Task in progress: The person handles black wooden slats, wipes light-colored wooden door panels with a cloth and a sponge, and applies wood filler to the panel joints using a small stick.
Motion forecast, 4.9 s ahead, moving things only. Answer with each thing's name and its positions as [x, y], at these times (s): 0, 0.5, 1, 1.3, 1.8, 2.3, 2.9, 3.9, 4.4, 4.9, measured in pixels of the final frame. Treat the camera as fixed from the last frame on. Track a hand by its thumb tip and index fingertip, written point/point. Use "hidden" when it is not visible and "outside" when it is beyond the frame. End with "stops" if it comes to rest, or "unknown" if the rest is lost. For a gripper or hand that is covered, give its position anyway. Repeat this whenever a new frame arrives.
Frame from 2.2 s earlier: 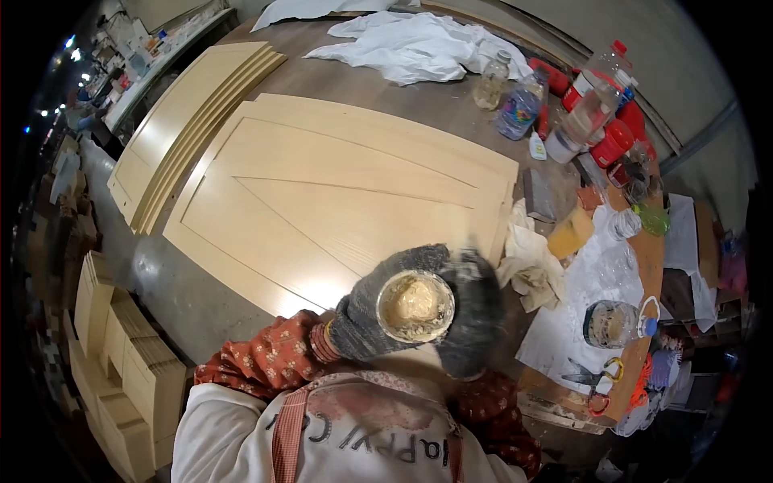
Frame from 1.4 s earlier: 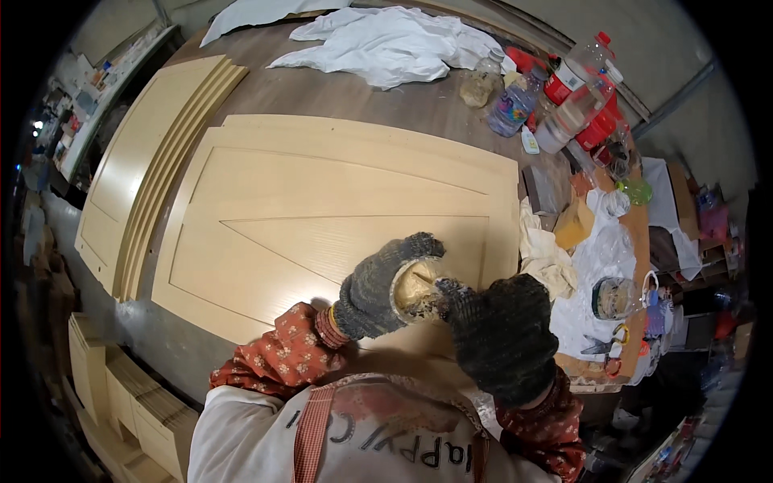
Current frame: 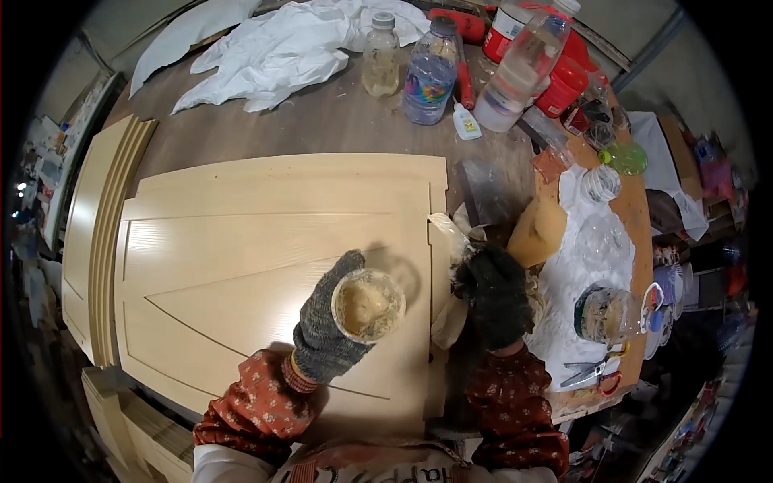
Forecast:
small cup of wood filler: [368, 305] [371, 310] [372, 308] [372, 308] [374, 306] [373, 300] [373, 301] [382, 297] [363, 291] [361, 291]
small flat wooden stick: [448, 229] [439, 226] [439, 226] [440, 227] [439, 226] [435, 229] [436, 226] [450, 223] [413, 230] [414, 227]
left hand: [395, 327]/[350, 257] [385, 328]/[358, 265] [386, 322]/[362, 260] [394, 330]/[358, 261] [393, 328]/[357, 258] [393, 320]/[355, 256] [391, 318]/[355, 255] [400, 311]/[364, 249] [394, 314]/[343, 250] [389, 309]/[338, 252]
right hand: [472, 261]/[466, 255] [461, 259]/[458, 253] [457, 265]/[458, 248] [462, 261]/[461, 247] [461, 259]/[461, 246] [455, 267]/[453, 247] [454, 264]/[451, 237] [472, 258]/[472, 242] [450, 258]/[445, 242] [449, 251]/[443, 235]

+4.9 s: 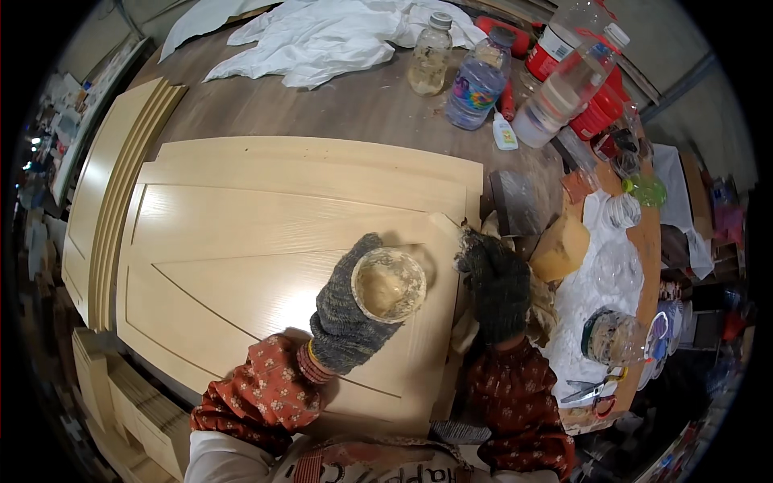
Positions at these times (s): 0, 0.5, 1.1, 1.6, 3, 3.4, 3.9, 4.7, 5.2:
small cup of wood filler: [389, 285] [386, 285] [378, 282] [376, 279] [220, 376] [235, 391] [259, 373] stops
small flat wooden stick: [447, 228] [444, 233] [439, 242] [439, 226] [230, 388] [367, 456] [444, 400] [440, 401] [435, 404]
left hand: [413, 307]/[372, 243] [415, 310]/[373, 244] [410, 305]/[364, 240] [400, 297]/[364, 238] [232, 390]/[225, 354] [251, 418]/[245, 365] [292, 389]/[253, 350] [287, 378]/[245, 349] [292, 381]/[245, 354]
right hand: [479, 257]/[474, 240] [474, 263]/[470, 245] [467, 275]/[459, 246] [464, 271]/[449, 247] [256, 418]/[259, 402] [357, 478]/[366, 463] [442, 431]/[452, 415] stops

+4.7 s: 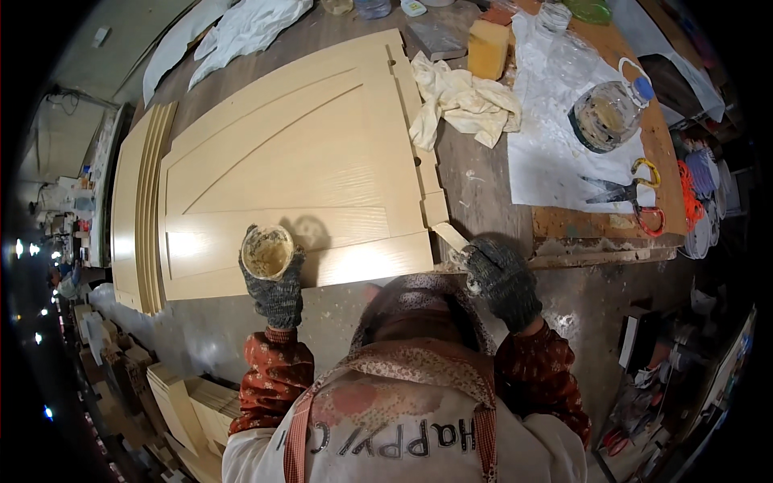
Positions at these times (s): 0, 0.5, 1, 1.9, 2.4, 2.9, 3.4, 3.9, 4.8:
small cup of wood filler: [267, 252] [268, 253] [269, 250] [278, 250] [284, 249] stops
small flat wooden stick: [451, 237] [445, 238] [460, 230] [462, 210] [418, 212] [416, 221] [405, 212] [410, 225] [415, 239]
right hand: [472, 272]/[464, 250] [470, 270]/[462, 248] [479, 268]/[472, 247] [487, 233]/[485, 213] [450, 225]/[440, 208] [442, 234]/[431, 211] [423, 233]/[419, 204] [427, 240]/[424, 216] [438, 248]/[424, 228]

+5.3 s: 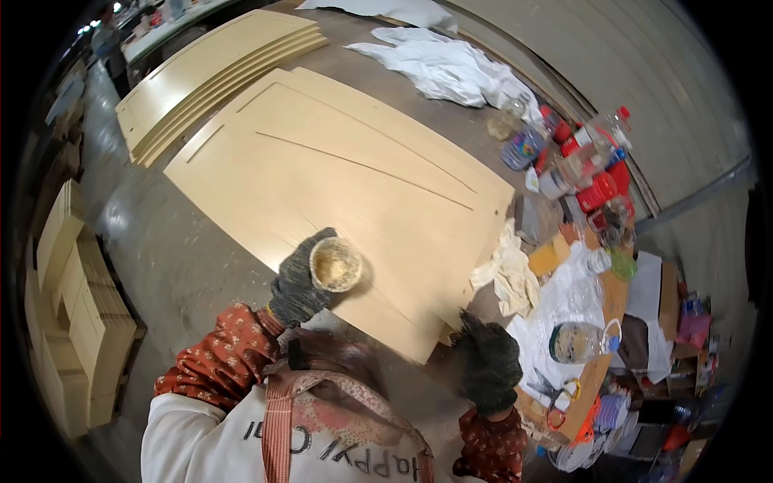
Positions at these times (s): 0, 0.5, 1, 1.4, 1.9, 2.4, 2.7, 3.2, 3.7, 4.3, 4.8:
small cup of wood filler: [336, 264] [269, 220] [193, 200] [169, 209] [180, 202] [201, 177] [211, 173] [214, 175] [218, 163] stops
small flat wooden stick: [449, 319] [381, 251] [284, 174] [287, 162] [279, 136] [282, 132] [277, 133] [270, 134] [277, 135] [274, 137] [267, 143]
left hand: [349, 281]/[326, 235] [278, 236]/[264, 187] [209, 209]/[190, 184] [185, 212]/[165, 197] [194, 205]/[171, 184] [207, 187]/[203, 156] [212, 185]/[212, 154] [216, 185]/[216, 157] [216, 173]/[218, 148] [223, 176]/[226, 154] [223, 176]/[223, 150]
right hand: [461, 346]/[458, 323] [385, 277]/[394, 248] [289, 191]/[288, 172] [291, 168]/[298, 161] [283, 150]/[283, 153] [277, 143]/[288, 140] [270, 141]/[283, 141] [269, 149]/[275, 136] [273, 149]/[284, 138] [268, 153]/[276, 144] [266, 158]/[272, 156]

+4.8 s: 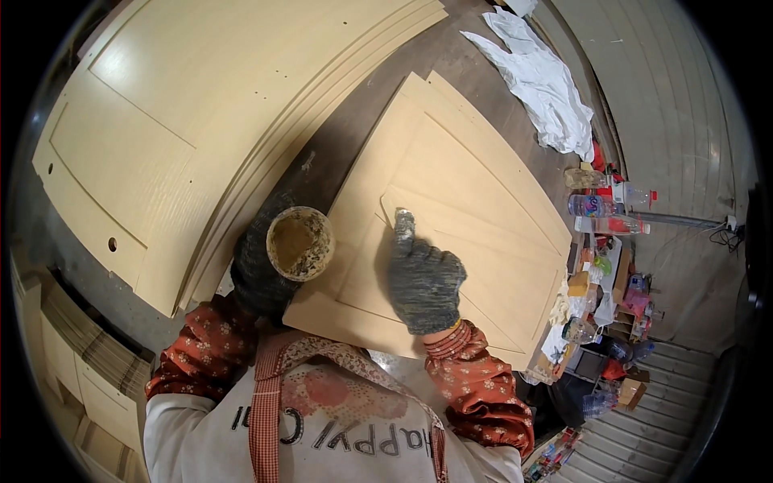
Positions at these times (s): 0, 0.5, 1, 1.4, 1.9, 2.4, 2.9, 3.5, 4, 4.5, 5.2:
small flat wooden stick: [389, 209] [403, 194] [393, 198] [389, 202] [412, 204] [410, 197] [407, 191] [396, 195] [396, 204] [386, 229] [310, 250]
right hand: [401, 241]/[414, 242] [420, 222]/[397, 217] [363, 254]/[374, 215] [355, 244]/[362, 219] [405, 236]/[401, 226] [426, 220]/[427, 205] [421, 210]/[426, 195] [426, 237]/[418, 198] [419, 236]/[424, 210] [397, 274]/[394, 241] [349, 281]/[348, 263]

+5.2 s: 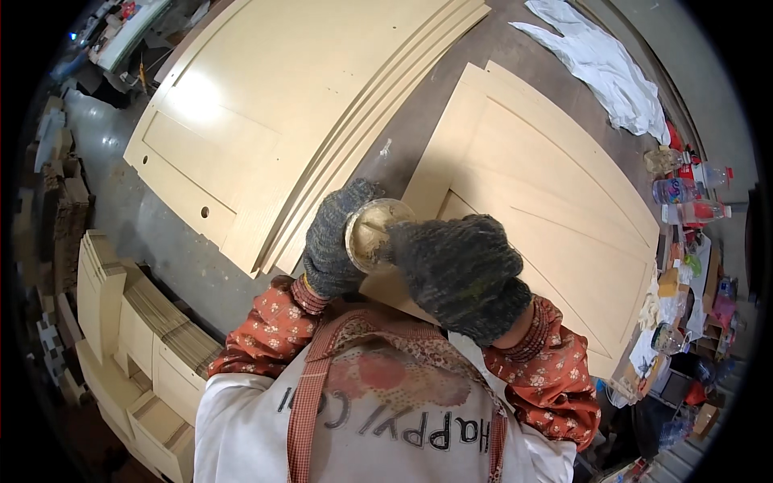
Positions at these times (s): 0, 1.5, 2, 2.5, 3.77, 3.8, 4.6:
small cup of wood filler: [377, 235] [380, 190] [380, 193] [381, 194] [399, 206] [401, 207] [390, 190]
small flat wooden stick: [378, 227] [481, 184] [471, 177] [466, 185] [445, 223] [425, 228] [474, 186]
left hand: [386, 240]/[368, 190] [404, 207]/[375, 171] [403, 212]/[371, 170] [403, 213]/[371, 169] [410, 223]/[392, 167] [413, 226]/[399, 168] [402, 211]/[381, 163]
right hand: [415, 258]/[416, 241] [498, 215]/[496, 202] [478, 203]/[484, 188] [481, 213]/[485, 195] [478, 251]/[469, 221] [464, 260]/[454, 232] [490, 209]/[492, 195]

